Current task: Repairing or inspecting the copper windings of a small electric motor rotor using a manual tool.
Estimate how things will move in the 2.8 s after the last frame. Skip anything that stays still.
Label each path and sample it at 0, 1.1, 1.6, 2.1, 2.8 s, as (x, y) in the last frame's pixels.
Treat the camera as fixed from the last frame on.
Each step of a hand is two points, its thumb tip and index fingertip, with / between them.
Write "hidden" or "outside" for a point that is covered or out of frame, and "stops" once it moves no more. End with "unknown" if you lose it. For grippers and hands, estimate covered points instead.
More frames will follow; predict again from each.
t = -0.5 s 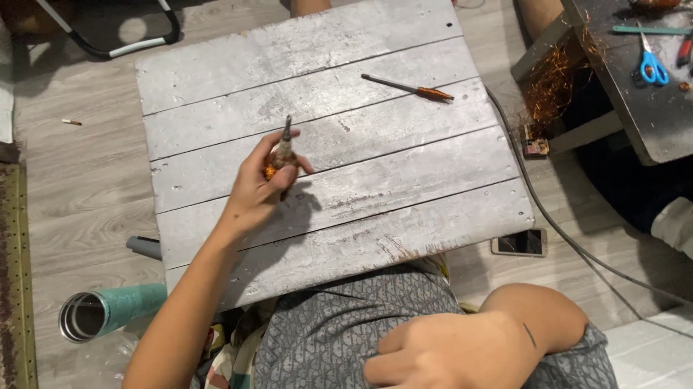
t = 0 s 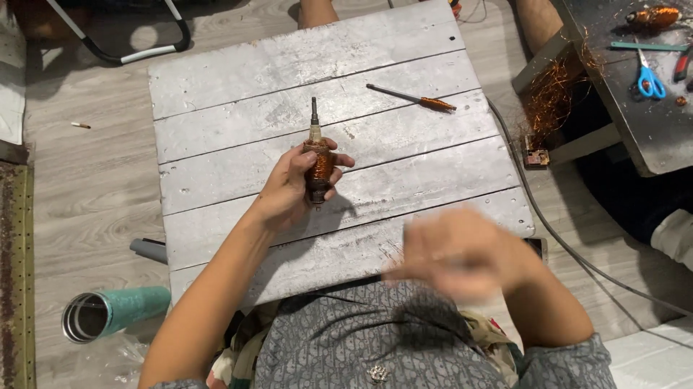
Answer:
copper-wound motor rotor: (317, 162) (306, 137) (311, 134) (310, 136) (324, 147)
left hand: (313, 146)/(332, 141) (296, 122)/(312, 120) (304, 125)/(322, 108) (333, 141)/(330, 133) (344, 165)/(344, 131)
right hand: (430, 287)/(419, 291) (338, 137)/(336, 142) (346, 134)/(340, 133) (338, 148)/(338, 146) (337, 148)/(343, 131)

